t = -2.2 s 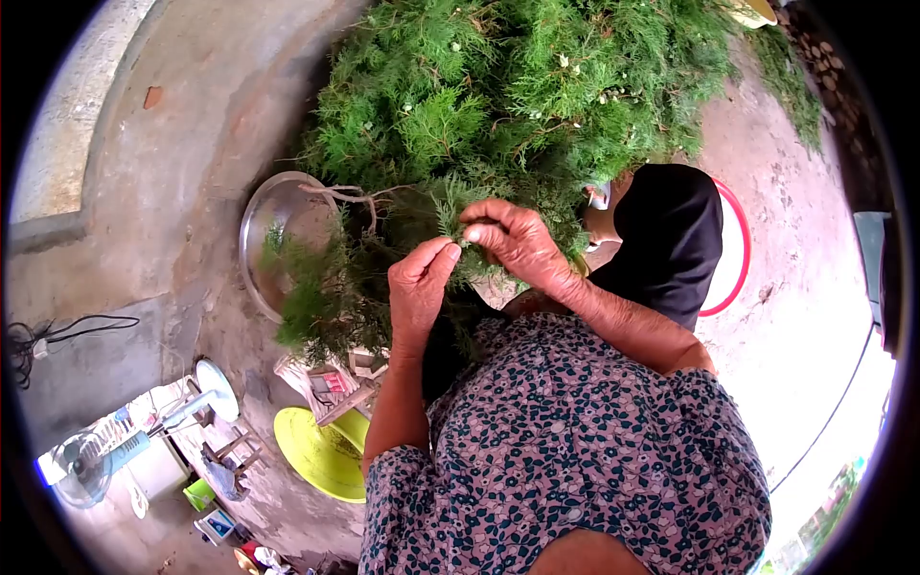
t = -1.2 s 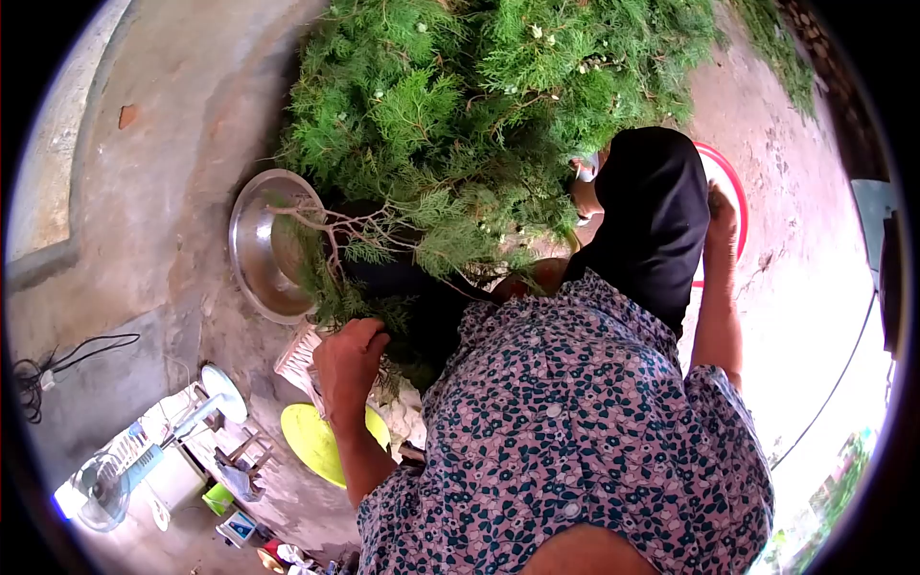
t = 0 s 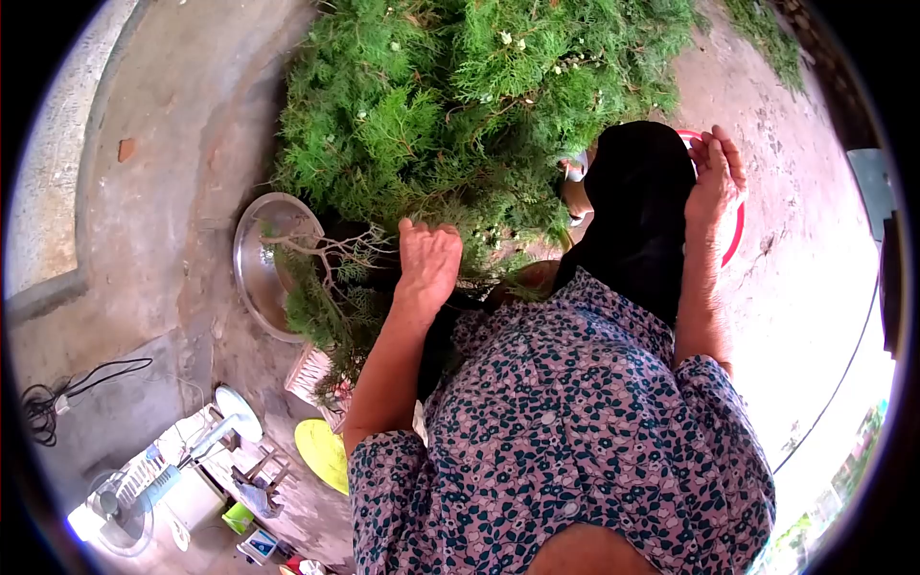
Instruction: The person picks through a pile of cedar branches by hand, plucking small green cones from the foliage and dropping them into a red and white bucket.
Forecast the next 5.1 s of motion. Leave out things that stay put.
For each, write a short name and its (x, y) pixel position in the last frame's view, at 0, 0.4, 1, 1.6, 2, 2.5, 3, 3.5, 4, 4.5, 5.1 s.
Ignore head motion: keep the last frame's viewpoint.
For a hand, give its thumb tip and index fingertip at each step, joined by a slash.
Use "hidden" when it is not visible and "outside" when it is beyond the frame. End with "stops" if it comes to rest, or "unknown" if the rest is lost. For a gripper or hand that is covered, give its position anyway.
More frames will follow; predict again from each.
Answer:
large forked cedar branch: (402, 256) (405, 258) (405, 242) (405, 251) (411, 271) (408, 247) (366, 195) (358, 222) (374, 232) stops
left hand: (443, 246)/(442, 236) (407, 196)/(409, 198) (445, 249)/(435, 213) (443, 230)/(435, 220) (424, 286)/(436, 242) (400, 254)/(396, 227) (340, 203)/(338, 204) (324, 241)/(324, 242) (335, 239)/(345, 257) (339, 241)/(343, 252) (337, 243)/(344, 248)
right hand: (714, 144)/(713, 131) (481, 276)/(475, 225) (478, 202)/(466, 201) (486, 184)/(477, 170) (707, 135)/(710, 119) (696, 221)/(698, 216) (607, 134)/(603, 121) (420, 227)/(412, 198) (436, 219)/(428, 214) (445, 243)/(428, 232) (469, 201)/(458, 193)

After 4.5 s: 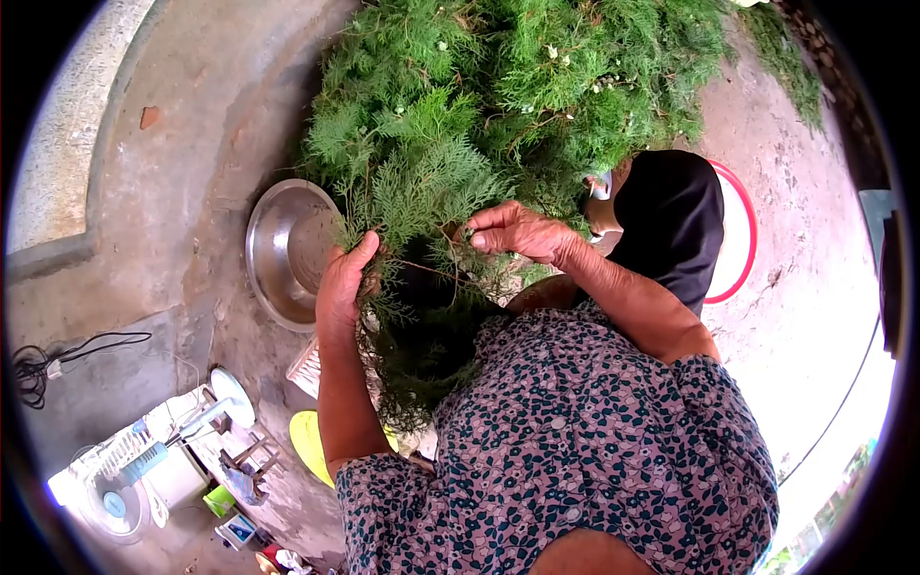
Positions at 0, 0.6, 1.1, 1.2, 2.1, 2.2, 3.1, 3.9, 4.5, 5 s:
large forked cedar branch: (405, 233) (404, 231) (405, 232) (404, 234) (397, 218) (395, 217) (402, 218) (396, 206) (467, 177) (425, 194)
handful of small green cones: hidden hidden hidden hidden hidden (510, 206) hidden (537, 167) (582, 135) (551, 145)
left hand: (371, 232)/(371, 244) (368, 234)/(372, 240) (371, 231)/(376, 239) (371, 230)/(379, 241) (348, 237)/(361, 257) (340, 238)/(355, 264) (358, 225)/(376, 248) (348, 202)/(347, 203) (465, 110)/(422, 72) (561, 182)/(547, 172)
right hand: (476, 246)/(459, 233) (501, 207)/(491, 198) (484, 245)/(451, 229) (483, 253)/(450, 240) (508, 204)/(496, 203) (502, 190)/(492, 194) (463, 222)/(441, 202) (557, 140)/(525, 151) (596, 138)/(577, 122) (570, 142)/(550, 133)

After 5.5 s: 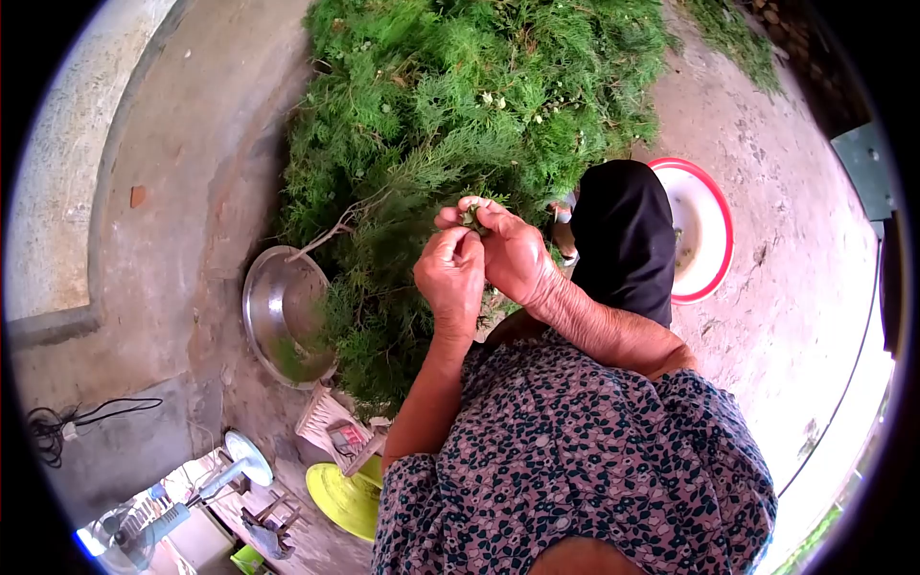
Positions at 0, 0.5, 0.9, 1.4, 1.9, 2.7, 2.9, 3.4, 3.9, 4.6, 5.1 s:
large forked cedar branch: (391, 252) (391, 252) (391, 252) (391, 252) (391, 252) (404, 252) (382, 235) (250, 264) (379, 241) (398, 266) (419, 258)
handful of small green cones: (470, 217) (462, 222) (463, 230) (494, 217) hidden hidden hidden hidden hidden hidden hidden
left hand: (470, 232)/(466, 231) (465, 237)/(464, 243) (460, 242)/(461, 242) (453, 251)/(457, 261) (513, 326)/(517, 317) (342, 248)/(354, 204) (302, 236)/(308, 209) (288, 216)/(306, 215) (361, 264)/(376, 258) (336, 294)/(346, 285) (331, 269)/(333, 242)
right hand: (484, 210)/(463, 205) (474, 219)/(454, 214) (474, 226)/(462, 216) (499, 217)/(487, 202) (591, 197)/(579, 186) (684, 264)/(677, 257) (683, 251)/(670, 248) (682, 176)/(677, 165) (555, 148)/(542, 144) (502, 171)/(488, 167) (510, 157)/(500, 147)

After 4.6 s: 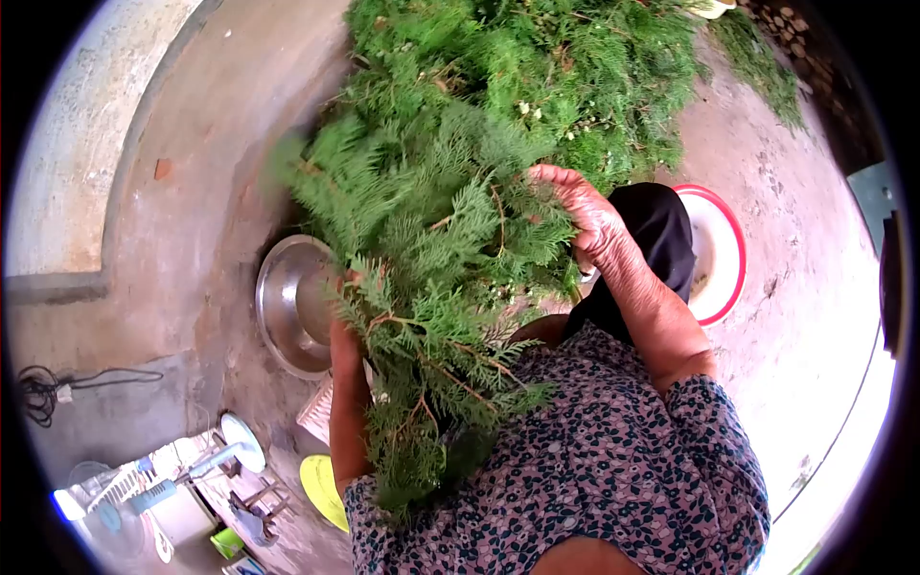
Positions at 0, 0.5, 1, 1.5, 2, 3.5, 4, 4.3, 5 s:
large forked cedar branch: (424, 266) (447, 260) (433, 245) (430, 244) (424, 226) (367, 104) (333, 75) (338, 28) hidden
left hand: (362, 287)/(372, 279) (361, 262)/(366, 235) (341, 259)/(351, 250) (339, 267)/(345, 235) (325, 232)/(309, 190) (286, 192)/(267, 173) (235, 146)/(232, 151) (338, 138)/(286, 127) (524, 265)/(529, 248)
right hand: (538, 184)/(524, 178) (545, 171)/(536, 160) (522, 188)/(512, 187) (581, 166)/(579, 155) (702, 247)/(704, 236) (584, 173)/(574, 162) (571, 202)/(561, 194) (518, 210)/(503, 198) (521, 219)/(519, 219)

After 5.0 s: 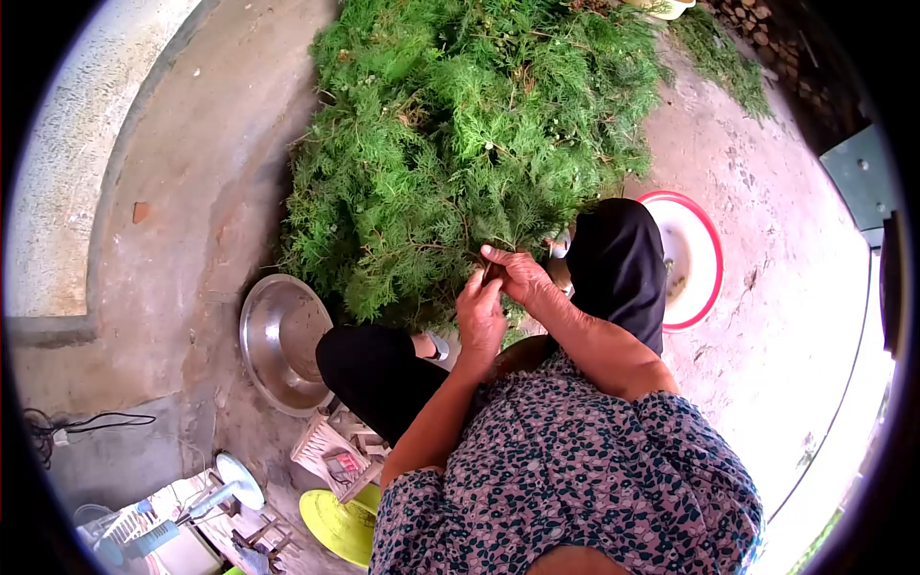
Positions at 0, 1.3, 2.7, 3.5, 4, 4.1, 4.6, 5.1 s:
small cedar branch: (438, 247) (448, 256) (457, 226) (815, 305) (794, 432) stops
left hand: (493, 292)/(496, 276) (360, 242)/(361, 244) (404, 279)/(395, 274) (369, 255)/(375, 251) (344, 250)/(349, 246) (341, 251)/(346, 248) (347, 249)/(355, 246) (349, 247)/(358, 243)
right hand: (487, 247)/(486, 247) (501, 321)/(503, 324) (541, 221)/(535, 214) (813, 359)/(810, 350) (761, 297)/(762, 292) (740, 234)/(742, 226) (486, 136)/(494, 128) (483, 86)/(489, 84)

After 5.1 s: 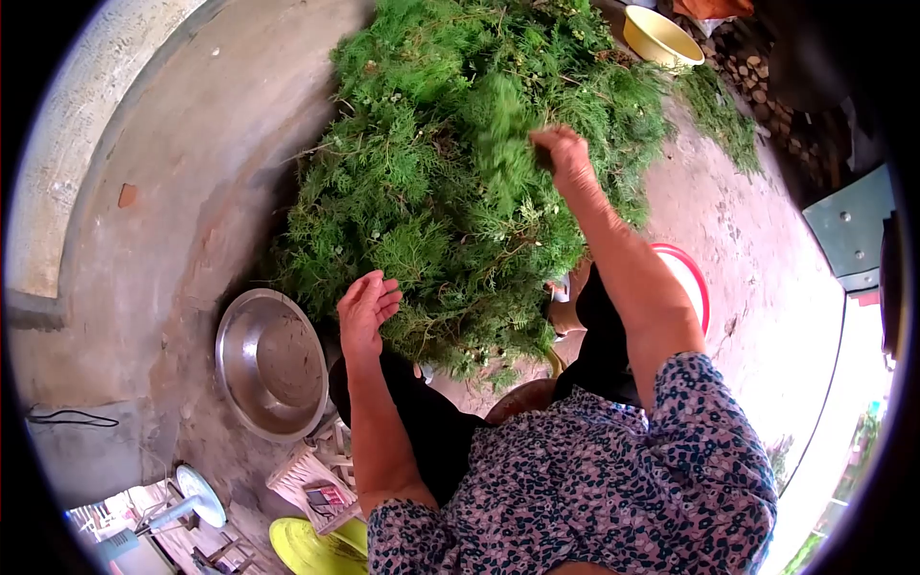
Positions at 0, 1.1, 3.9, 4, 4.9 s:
bushy bright green cedar branch: (506, 141) (399, 254) (437, 254) (434, 255) (455, 226)
left hand: (375, 277)/(381, 273) (409, 306)/(407, 291) (302, 266)/(318, 265) (298, 265)/(318, 264) (449, 332)/(460, 329)
right hand: (533, 133)/(537, 132) (429, 292)/(408, 282) (678, 270)/(675, 256) (591, 287)/(592, 263) (534, 255)/(513, 232)

